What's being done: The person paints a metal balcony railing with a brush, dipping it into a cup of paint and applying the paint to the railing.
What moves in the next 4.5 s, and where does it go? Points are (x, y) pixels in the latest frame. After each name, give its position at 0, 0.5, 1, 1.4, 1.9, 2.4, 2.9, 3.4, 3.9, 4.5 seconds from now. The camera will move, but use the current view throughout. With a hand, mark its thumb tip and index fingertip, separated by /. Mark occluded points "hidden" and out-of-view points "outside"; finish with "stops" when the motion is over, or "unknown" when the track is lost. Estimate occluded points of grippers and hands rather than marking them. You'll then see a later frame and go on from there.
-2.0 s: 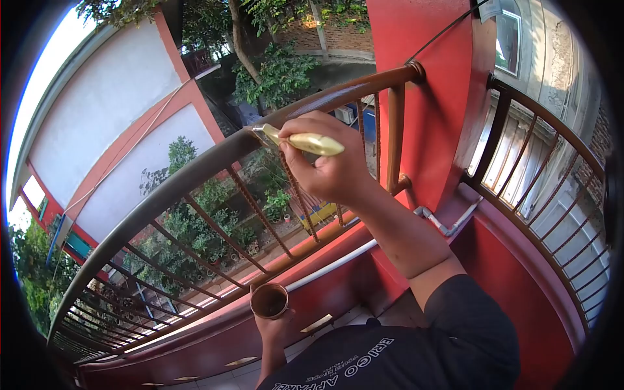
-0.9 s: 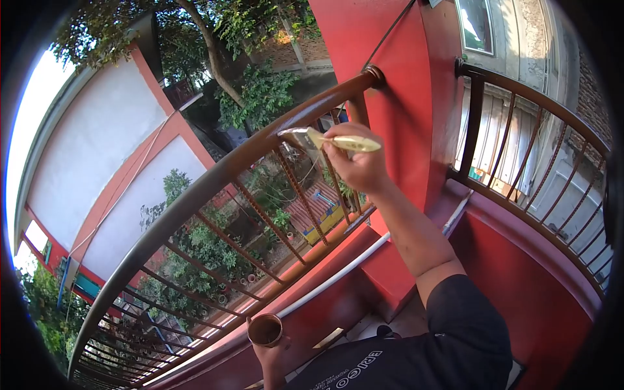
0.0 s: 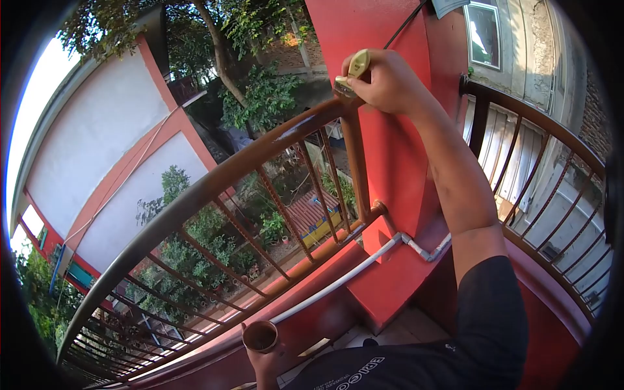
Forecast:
paintbrush with pale yellow handle: (351, 74) (381, 78) (371, 162) (345, 173) (352, 193) (370, 295) (395, 306) (328, 300) (330, 283) (357, 269)
cup of brown paint: (260, 337) (267, 336) (267, 343) (254, 346) (267, 340) (278, 332) (302, 316) (329, 305) (333, 302) (331, 291)
left hand: (282, 345)/(241, 324) (290, 344)/(251, 323) (290, 350)/(249, 329) (275, 351)/(236, 331) (281, 352)/(257, 320) (283, 355)/(280, 314) (311, 344)/(303, 298) (342, 327)/(322, 288) (348, 321)/(327, 287) (343, 305)/(326, 275)
right hand: (350, 80)/(348, 75) (378, 80)/(378, 75) (372, 161)/(374, 157) (346, 173)/(344, 169) (353, 195)/(352, 192) (376, 301)/(376, 296) (400, 311)/(405, 304) (333, 301)/(328, 295) (329, 288)/(326, 282) (360, 268)/(359, 260)

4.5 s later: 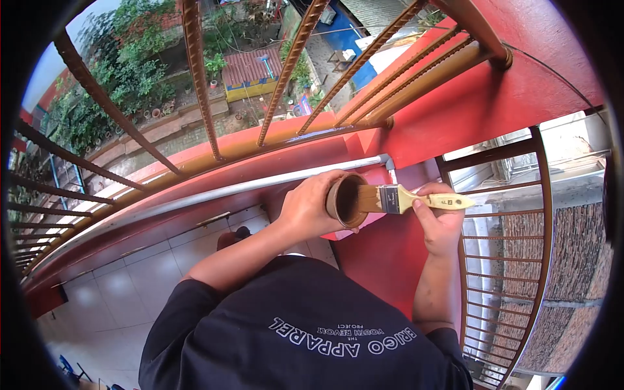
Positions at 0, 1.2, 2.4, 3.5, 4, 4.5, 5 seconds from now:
paintbrush with pale yellow handle: (411, 200) (568, 61) outside outside outside hidden outside
cup of brown paint: (346, 201) (364, 213) hidden (361, 208) stops
left hand: (357, 227)/(348, 176) (365, 231)/(366, 198) unknown

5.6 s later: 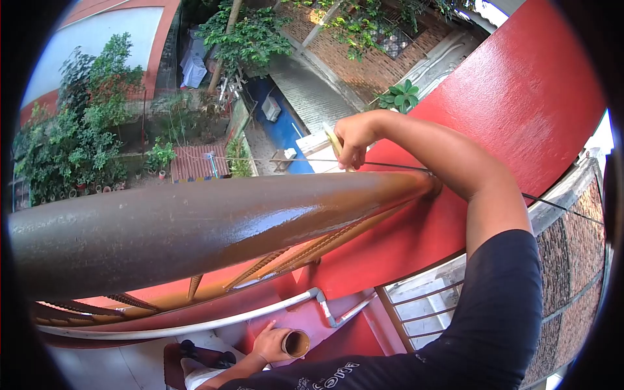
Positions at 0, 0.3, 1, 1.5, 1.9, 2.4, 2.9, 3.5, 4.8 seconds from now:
paintbrush with pale yellow handle: (338, 148) (337, 151) (329, 164) (402, 75) (499, 130) (410, 305) (355, 282) (329, 345) (344, 366)
cup of brown paint: (294, 343) (295, 343) (295, 344) (295, 345) (295, 345) (270, 353) (237, 363) (228, 359) (270, 356)
left hand: (298, 355)/(292, 331) (299, 355)/(292, 332) (299, 356)/(292, 333) (300, 358)/(294, 333) (300, 360)/(293, 331) (281, 370)/(265, 337) (249, 381)/(235, 347) (233, 386)/(234, 340) (279, 378)/(272, 338)
right hand: (345, 163)/(347, 159) (341, 168)/(341, 164) (337, 172)/(334, 168) (402, 74)/(402, 70) (500, 137)/(505, 124) (410, 307)/(421, 302) (353, 282)/(364, 283) (327, 347)/(333, 346) (346, 370)/(352, 365)

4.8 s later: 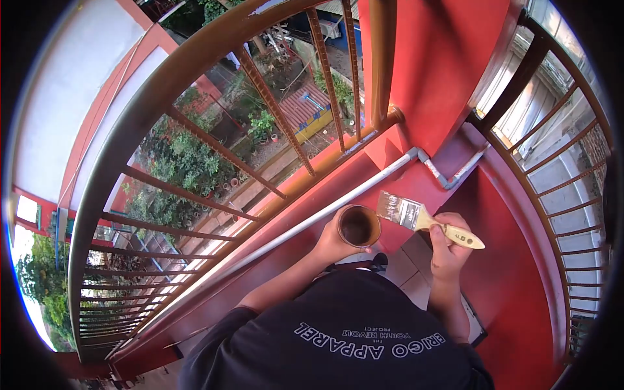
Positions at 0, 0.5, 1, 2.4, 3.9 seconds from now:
paintbrush with pale yellow handle: (427, 220) (316, 137) (299, 101) (260, 65) hidden
cup of brown paint: (358, 227) (305, 250) (275, 266) (271, 276) (272, 276)
left hand: (371, 253)/(358, 206) (323, 271)/(305, 230) (293, 287)/(275, 247) (288, 295)/(269, 258) (287, 293)/(271, 262)
right hand: (432, 227)/(437, 219) (312, 135)/(310, 126) (285, 103)/(287, 92) (251, 67)/(255, 60) (303, 88)/(304, 74)

